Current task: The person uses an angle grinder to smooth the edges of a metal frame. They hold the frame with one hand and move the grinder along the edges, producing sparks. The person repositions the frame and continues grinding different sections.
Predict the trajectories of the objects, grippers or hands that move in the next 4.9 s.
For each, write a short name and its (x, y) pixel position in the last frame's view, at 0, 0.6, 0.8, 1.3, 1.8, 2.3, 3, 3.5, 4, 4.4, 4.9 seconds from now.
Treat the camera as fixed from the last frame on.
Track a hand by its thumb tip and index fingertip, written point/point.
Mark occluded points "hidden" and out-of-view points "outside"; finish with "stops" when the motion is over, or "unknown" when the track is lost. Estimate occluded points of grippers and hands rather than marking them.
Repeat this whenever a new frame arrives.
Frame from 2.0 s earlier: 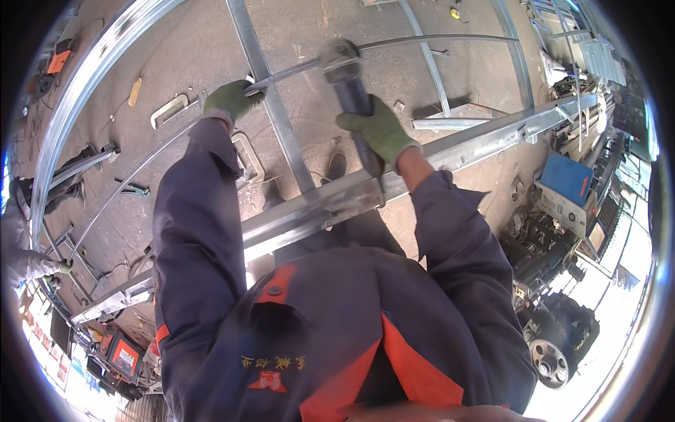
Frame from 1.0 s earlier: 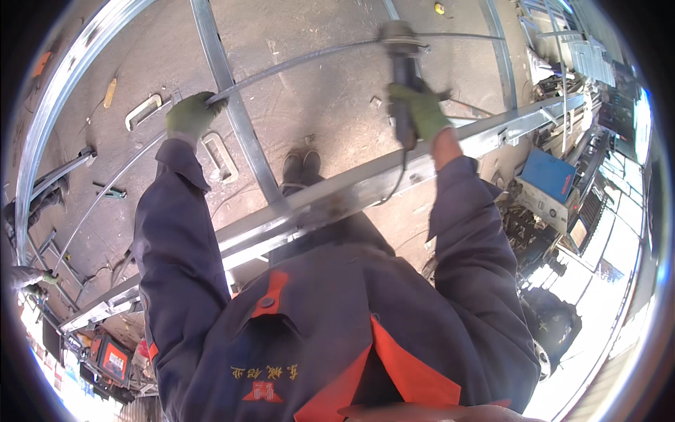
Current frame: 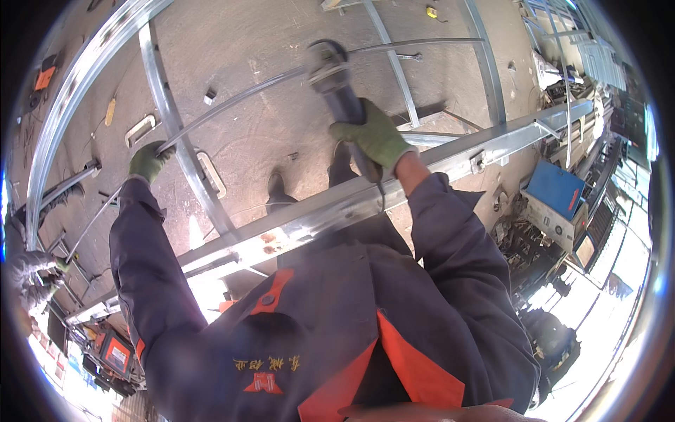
corded angle grinder: (345, 105) (454, 95) (411, 91) (457, 82) (398, 89) (459, 74) (434, 78) (482, 73) (481, 75) (480, 76) (498, 78)
long thin metal bar: (169, 142) (171, 145) (171, 143) (174, 140) (214, 112) stops
left hand: (167, 150)/(170, 147) (166, 154)/(166, 148) (166, 155)/(167, 149) (168, 149)/(163, 134) (297, 80)/(283, 75) (288, 83)/(281, 81) (280, 84)/(279, 83) (276, 82)/(279, 81) (277, 85)/(271, 81) (277, 86)/(266, 82) (276, 85)/(261, 86)
right hand: (337, 129)/(352, 109) (438, 104)/(442, 101) (402, 107)/(409, 98) (443, 88)/(449, 86) (394, 108)/(401, 95) (444, 78)/(452, 77) (425, 90)/(432, 82) (468, 72)/(471, 75) (471, 75)/(472, 77) (471, 74)/(471, 76) (488, 74)/(487, 76)

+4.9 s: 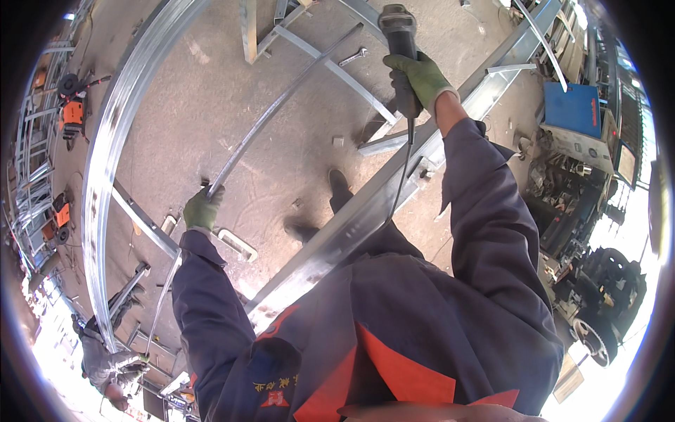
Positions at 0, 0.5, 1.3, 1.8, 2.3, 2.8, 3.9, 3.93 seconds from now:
corded angle grinder: (403, 57) (376, 71) (362, 80) (297, 150) (293, 161) (304, 181) (324, 203) (322, 206)
long thin metal bar: (189, 232) (189, 231) (189, 236) (187, 241) (187, 242) (184, 251) (177, 259) (177, 261)
left hand: (221, 189)/(215, 190) (221, 190)/(214, 189) (220, 190)/(214, 189) (221, 188)/(222, 185) (228, 183)/(224, 183) (232, 182)/(226, 178) (207, 216)/(194, 210) (204, 222)/(191, 216)
right hand: (384, 65)/(393, 62) (365, 69)/(364, 78) (353, 78)/(348, 85) (295, 164)/(291, 158) (286, 169)/(281, 164) (308, 185)/(296, 183) (331, 210)/(316, 199) (328, 213)/(313, 202)

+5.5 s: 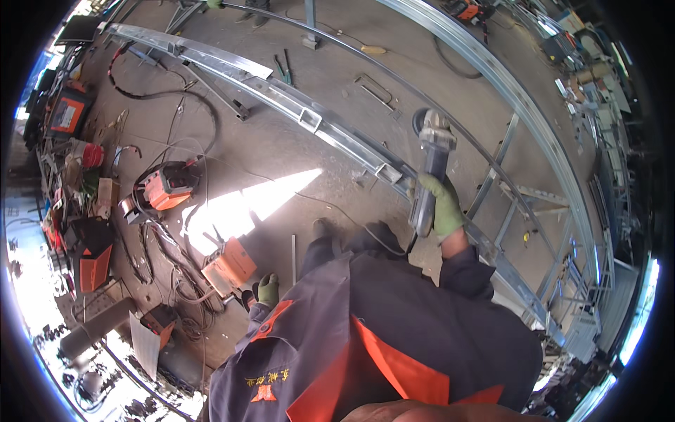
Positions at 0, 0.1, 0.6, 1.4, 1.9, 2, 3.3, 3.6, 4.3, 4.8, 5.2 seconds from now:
corded angle grinder: (433, 167) (429, 164) (331, 94) (122, 126) (88, 136) (87, 133) (36, 149) (32, 147) (44, 105) (49, 75) hidden
left hand: (278, 277)/(277, 275) (271, 272)/(271, 269) (231, 214)/(236, 212) (123, 125)/(140, 114) (82, 143)/(90, 130) (82, 143)/(87, 133) (36, 149)/(38, 146) (31, 148)/(32, 148) (44, 103)/(47, 102) (47, 76)/(52, 71) unknown
right hand: (428, 177)/(422, 177) (421, 165)/(416, 167) (316, 112)/(325, 108) (134, 132)/(137, 113) (105, 125)/(102, 122) (101, 119)/(97, 121) (134, 71)/(136, 70) (127, 84)/(130, 84) (58, 79)/(59, 82) (61, 71)/(62, 71) (92, 57)/(94, 56)

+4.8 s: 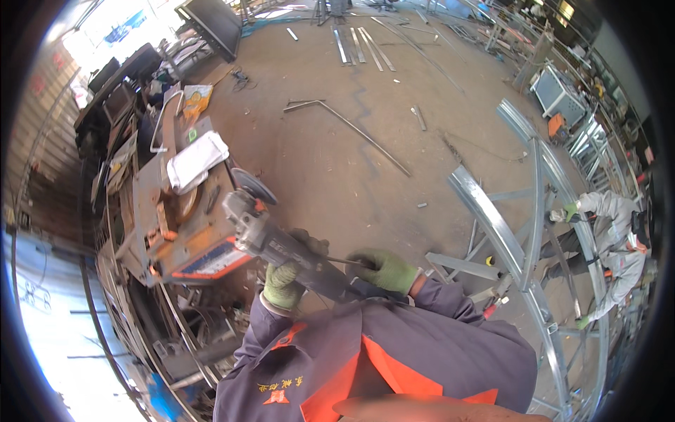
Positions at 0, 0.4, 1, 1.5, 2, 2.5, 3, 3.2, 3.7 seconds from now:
corded angle grinder: (287, 251) (225, 86) (248, 35) (245, 43) (259, 50) (302, 85) (312, 140) (306, 150) (295, 150)
left hand: (293, 269)/(302, 234) (221, 85)/(234, 70) (248, 35)/(258, 32) (246, 42)/(255, 44) (260, 48)/(268, 52) (300, 78)/(311, 90) (300, 144)/(297, 147) (296, 151)/(292, 151) (291, 149)/(287, 149)
right hand: (358, 269)/(351, 260) (382, 218)/(382, 214) (367, 203)/(364, 210) (326, 102)/(330, 107) (320, 119)/(325, 122) (312, 85)/(304, 91) (309, 143)/(311, 148) (304, 154)/(309, 159) (304, 156)/(307, 154)

